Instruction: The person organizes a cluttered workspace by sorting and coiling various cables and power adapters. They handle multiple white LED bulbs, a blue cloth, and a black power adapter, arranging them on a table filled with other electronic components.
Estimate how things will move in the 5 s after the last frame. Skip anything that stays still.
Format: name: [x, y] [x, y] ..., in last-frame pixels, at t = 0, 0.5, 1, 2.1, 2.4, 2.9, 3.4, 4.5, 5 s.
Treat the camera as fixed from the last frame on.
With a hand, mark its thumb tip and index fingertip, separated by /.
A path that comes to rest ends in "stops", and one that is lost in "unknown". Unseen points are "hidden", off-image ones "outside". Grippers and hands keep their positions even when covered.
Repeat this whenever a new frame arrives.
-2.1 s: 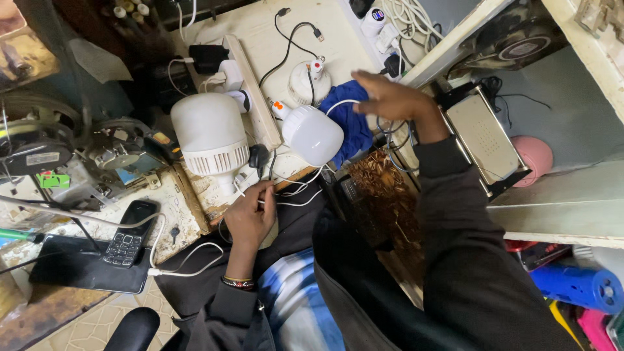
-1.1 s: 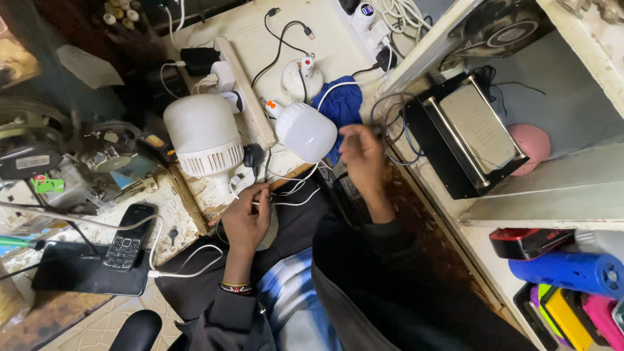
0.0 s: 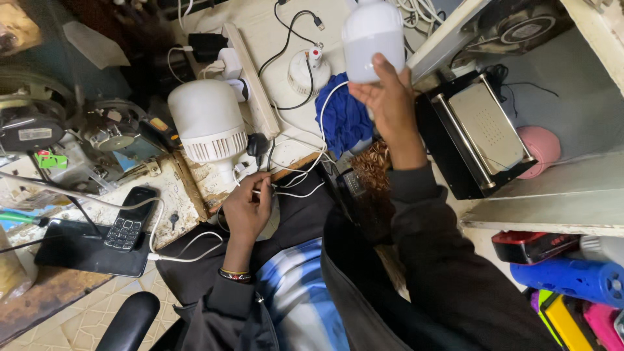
small white LED bulb with orange tag: [373, 41] [343, 34] [342, 44] stops
white USB cable: [295, 195] [294, 197] [298, 190] [298, 190] [297, 189] [300, 192] [294, 193] [285, 264] [329, 230]
thin white charging cable: [327, 100] [327, 100] [328, 93] [481, 90] [352, 117] [361, 101] [346, 116] stops
left hand: [267, 186]/[269, 181] [267, 187]/[267, 182] [267, 184]/[270, 180] [267, 186]/[268, 183] [267, 184]/[270, 180] [268, 185]/[269, 180] [261, 192]/[268, 186] [181, 298]/[195, 316] [234, 253]/[242, 228]
right hand: [385, 63]/[387, 61] [329, 49]/[378, 23] [329, 155]/[323, 149] [501, 101]/[497, 88] [374, 188]/[368, 171] [336, 142]/[342, 116] [321, 172]/[316, 160] [344, 220]/[335, 222] [445, 213]/[439, 227]

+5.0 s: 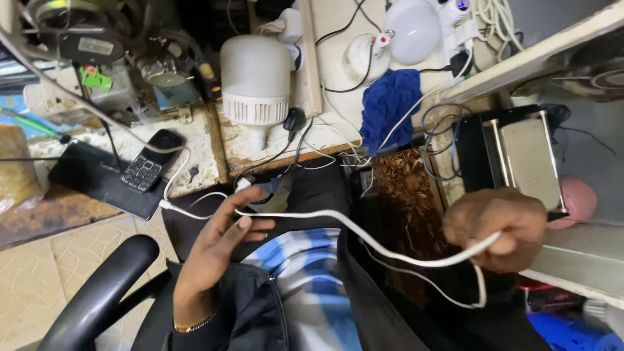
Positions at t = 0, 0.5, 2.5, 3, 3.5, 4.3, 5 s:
white USB cable: [356, 229] [326, 207] hidden hidden hidden hidden hidden
black power cord with plug: [281, 164] [281, 164] [281, 164] [281, 164] [285, 177] [292, 180] [334, 172]
left hand: [248, 224]/[260, 200] [325, 261]/[350, 219] [291, 243]/[306, 228] [247, 191]/[241, 173] [269, 198]/[271, 181] [259, 196]/[266, 182] [332, 188]/[318, 209]
right hand: [501, 250]/[479, 259] [368, 241]/[322, 232] unknown

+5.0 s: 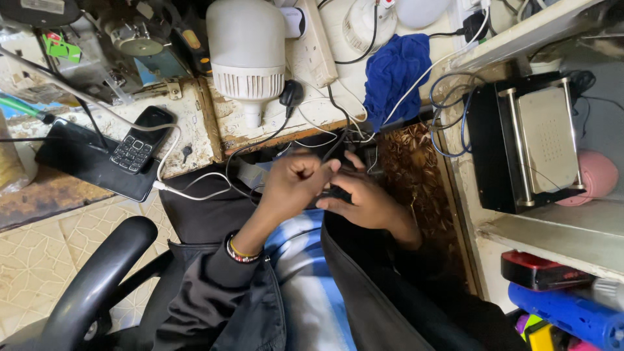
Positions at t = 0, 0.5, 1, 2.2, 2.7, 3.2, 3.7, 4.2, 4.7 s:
black power cord with plug: [334, 151] [347, 168] [326, 132] [344, 130] [319, 143] [318, 158] [316, 125] [323, 124] [310, 139]
left hand: [335, 167]/[319, 191] [299, 109]/[338, 125] [332, 126]/[334, 140] [312, 125]/[340, 128] [324, 117]/[330, 122] [326, 130]/[337, 127] [336, 127]/[334, 134] [322, 115]/[327, 141] [307, 109]/[310, 134]
right hand: [324, 206]/[325, 193] [438, 156]/[425, 126] [346, 101]/[339, 91] [378, 144]/[356, 148] [335, 170]/[317, 162] [337, 183]/[334, 186] [346, 126]/[334, 124] [338, 149]/[328, 144] [345, 179]/[345, 177]

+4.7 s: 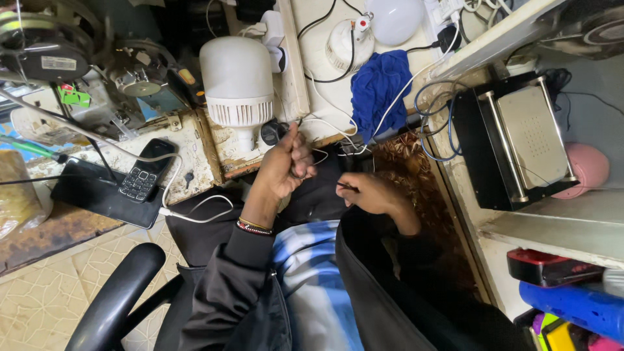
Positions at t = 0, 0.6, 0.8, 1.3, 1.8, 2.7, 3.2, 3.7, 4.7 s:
black power cord with plug: [302, 156] [301, 137] [303, 142] [298, 167] [304, 141] [299, 157] [297, 149] [310, 135] [321, 153]
left hand: [298, 129]/[302, 152] [317, 134]/[321, 161] [326, 140]/[323, 157] [292, 126]/[298, 153] [330, 145]/[320, 157] [294, 121]/[306, 144] [297, 120]/[304, 143] [326, 133]/[325, 158] [318, 133]/[330, 148]
right hand: [340, 192]/[340, 190] [332, 136]/[324, 141] [320, 156]/[316, 170] [358, 216]/[367, 221] [332, 134]/[321, 128] [344, 209]/[343, 214] [396, 160]/[368, 163] [324, 156]/[318, 161] [314, 206]/[316, 224]

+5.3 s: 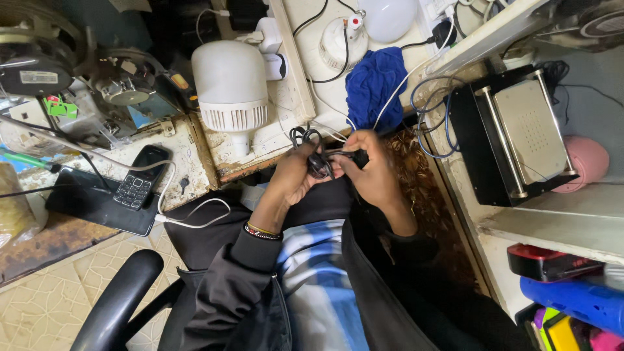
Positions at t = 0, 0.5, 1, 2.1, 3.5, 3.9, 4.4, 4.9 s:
black power cord with plug: [314, 156] [311, 149] [313, 157] [312, 157] [307, 154] [301, 150] [301, 161] [301, 162]
left hand: [320, 144]/[325, 156] [319, 147]/[325, 152] [317, 148]/[321, 141] [324, 153]/[325, 150] [316, 141]/[321, 151] [311, 138]/[320, 146] [299, 132]/[306, 150] [312, 142]/[316, 150]
right hand: [339, 162]/[349, 149] [338, 154]/[343, 163] [335, 169]/[344, 163] [354, 159]/[342, 146] [323, 176]/[341, 137] [336, 149]/[356, 132] [385, 134]/[404, 123] [403, 110]/[377, 115]

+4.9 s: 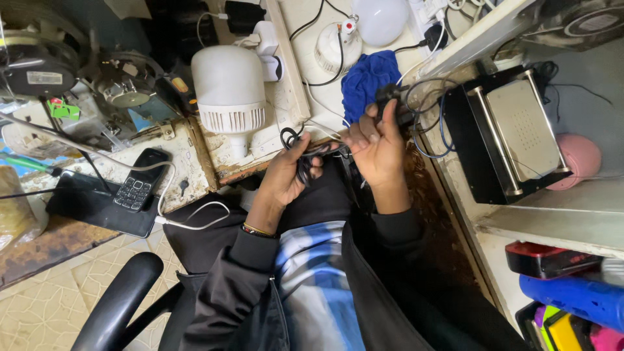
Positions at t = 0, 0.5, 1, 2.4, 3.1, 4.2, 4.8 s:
black power cord with plug: [301, 160] [301, 160] [300, 154] [299, 135] [286, 130] [292, 147] [289, 149]
left hand: [312, 140]/[315, 149] [301, 141]/[304, 151] [309, 148]/[321, 150] [307, 122]/[315, 133] [298, 122]/[304, 132] [292, 127]/[305, 130] [298, 202]/[323, 179]
right hand: [400, 108]/[375, 113] [434, 35]/[412, 46] [444, 61]/[408, 75] [359, 198]/[361, 163] [332, 174]/[333, 167] [353, 150]/[336, 157] [352, 153]/[347, 150]

